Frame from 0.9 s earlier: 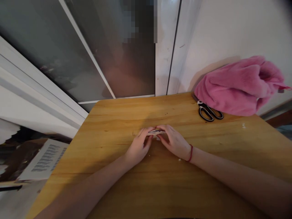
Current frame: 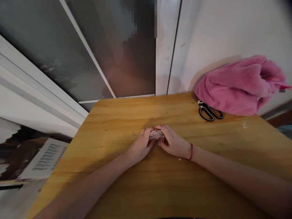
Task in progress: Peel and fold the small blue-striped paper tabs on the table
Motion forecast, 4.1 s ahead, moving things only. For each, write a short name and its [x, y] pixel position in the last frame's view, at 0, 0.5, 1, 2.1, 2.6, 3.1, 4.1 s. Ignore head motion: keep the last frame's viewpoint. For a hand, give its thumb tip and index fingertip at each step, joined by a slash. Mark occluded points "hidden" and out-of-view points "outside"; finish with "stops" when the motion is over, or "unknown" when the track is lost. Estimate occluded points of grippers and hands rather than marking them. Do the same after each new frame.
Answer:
left hand: [155, 139]/[157, 132] [149, 134]/[150, 131] [153, 135]/[152, 131] [154, 140]/[158, 130] [153, 139]/[157, 132] [152, 138]/[151, 134] [156, 140]/[160, 138]
right hand: [161, 140]/[153, 129] [161, 137]/[155, 125] [159, 136]/[158, 121] [160, 133]/[154, 125] [159, 135]/[154, 131] [162, 133]/[156, 132] [158, 139]/[154, 134]

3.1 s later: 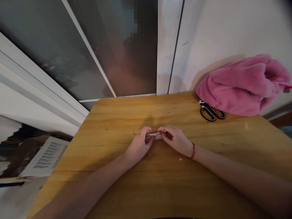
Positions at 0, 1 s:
left hand: [152, 137]/[152, 134] [156, 140]/[161, 138]
right hand: [163, 133]/[157, 132] [159, 138]/[155, 133]

